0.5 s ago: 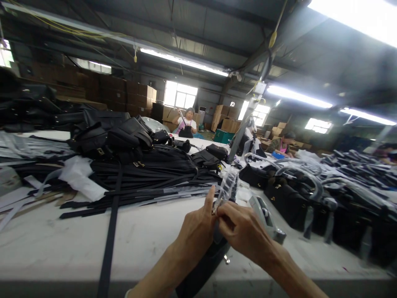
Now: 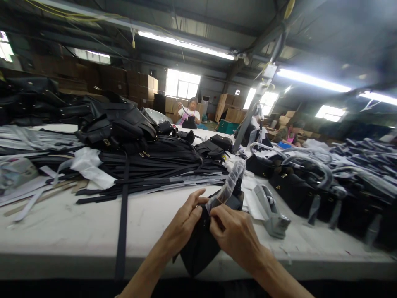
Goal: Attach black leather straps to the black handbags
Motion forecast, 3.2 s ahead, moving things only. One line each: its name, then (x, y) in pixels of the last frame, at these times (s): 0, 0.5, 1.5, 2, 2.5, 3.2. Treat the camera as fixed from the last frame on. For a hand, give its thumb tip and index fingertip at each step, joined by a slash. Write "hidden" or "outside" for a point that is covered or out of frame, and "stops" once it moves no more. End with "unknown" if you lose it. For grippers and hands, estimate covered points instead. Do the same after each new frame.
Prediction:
black handbag with plastic-wrapped handle: (210, 228) (213, 226) (211, 224) (211, 223) (213, 221) (207, 206)
left hand: (202, 207)/(205, 191) (199, 210)/(206, 202) (195, 209)/(199, 214) (185, 219)/(194, 219) (203, 219)/(205, 217) (206, 203)/(206, 201)
right hand: (216, 216)/(212, 223) (209, 220)/(205, 226) (209, 220)/(207, 224) (204, 218)/(199, 219) (216, 263)/(212, 264) (255, 216)/(251, 216)

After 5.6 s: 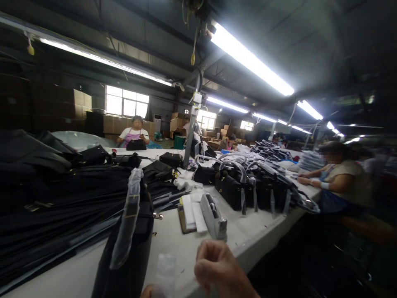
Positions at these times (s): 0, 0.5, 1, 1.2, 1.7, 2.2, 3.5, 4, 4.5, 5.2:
translucent plastic strap sleeve: hidden (166, 275) outside outside outside outside outside outside outside outside
right hand: (195, 271)/(204, 278) (158, 280)/(164, 279) (179, 224)/(187, 225) (183, 223)/(185, 221) outside outside outside outside (114, 277)/(115, 292) (110, 273)/(116, 291)

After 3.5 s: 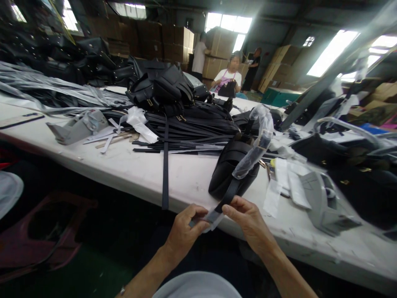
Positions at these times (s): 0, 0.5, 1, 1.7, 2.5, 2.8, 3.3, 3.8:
translucent plastic strap sleeve: (210, 221) (220, 225) (222, 201) (225, 199) (225, 205) (229, 201) stops
left hand: (207, 223)/(208, 219) (227, 199)/(220, 203) (229, 182)/(224, 187) (232, 193)/(236, 184) (223, 197)/(223, 197) (244, 182)/(237, 193) (243, 185)/(234, 192) (243, 185)/(234, 191)
right hand: (223, 207)/(222, 208) (234, 206)/(227, 199) (238, 182)/(232, 189) (235, 178)/(234, 189) (238, 174)/(241, 191) (254, 177)/(251, 191) (356, 202)/(358, 213) (362, 222)/(359, 230)

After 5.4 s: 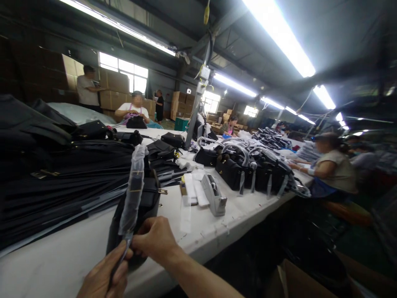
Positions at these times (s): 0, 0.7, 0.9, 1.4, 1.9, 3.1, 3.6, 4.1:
black handbag with plastic-wrapped handle: (134, 214) (134, 214) (134, 214) (134, 214) (134, 214) (135, 226) (134, 235) (130, 224)
translucent plastic strap sleeve: (120, 261) (106, 297) (113, 280) (106, 283) (110, 280) (124, 269) (79, 292) (78, 217)
right hand: (129, 244)/(134, 243) (119, 252)/(106, 262) (133, 242)/(133, 252) (121, 239)/(131, 251) (122, 242)/(136, 247) (153, 176)/(152, 176) (165, 189)/(163, 196) (171, 230)/(172, 231)

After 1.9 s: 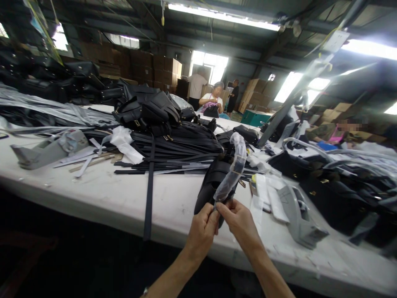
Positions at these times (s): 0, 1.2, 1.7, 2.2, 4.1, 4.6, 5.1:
black handbag with plastic-wrapped handle: (217, 186) (211, 195) (217, 203) (217, 192) stops
translucent plastic strap sleeve: (209, 223) (202, 220) (187, 215) (190, 170) hidden hidden hidden
translucent plastic strap sleeve: (257, 214) (257, 214) (257, 214) (257, 214) (242, 264) (198, 249) (180, 261)
right hand: (218, 204)/(225, 214) (232, 162)/(229, 162) (247, 179)/(241, 184) (253, 220)/(251, 221) (252, 265)/(254, 269) (225, 235)/(225, 240) (218, 232)/(216, 235)

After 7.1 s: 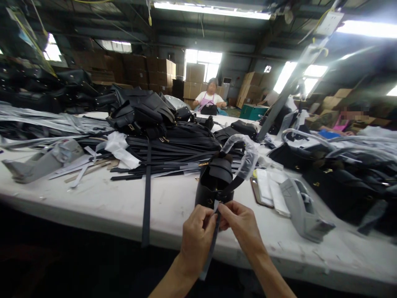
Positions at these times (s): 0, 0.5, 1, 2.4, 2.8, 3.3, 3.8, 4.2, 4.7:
translucent plastic strap sleeve: (211, 240) (214, 223) (213, 240) hidden (216, 216) (214, 222) (211, 243) (215, 257) (214, 258)
left hand: (213, 214)/(216, 219) (214, 223)/(222, 211) (203, 226)/(205, 233) unknown
right hand: (217, 202)/(220, 215) (218, 201)/(220, 214) (219, 201)/(221, 215) (322, 202)/(320, 203) (322, 229)/(326, 240) (233, 226)/(238, 233) (218, 213)/(223, 220) (215, 213)/(223, 221) (225, 219)/(215, 223)

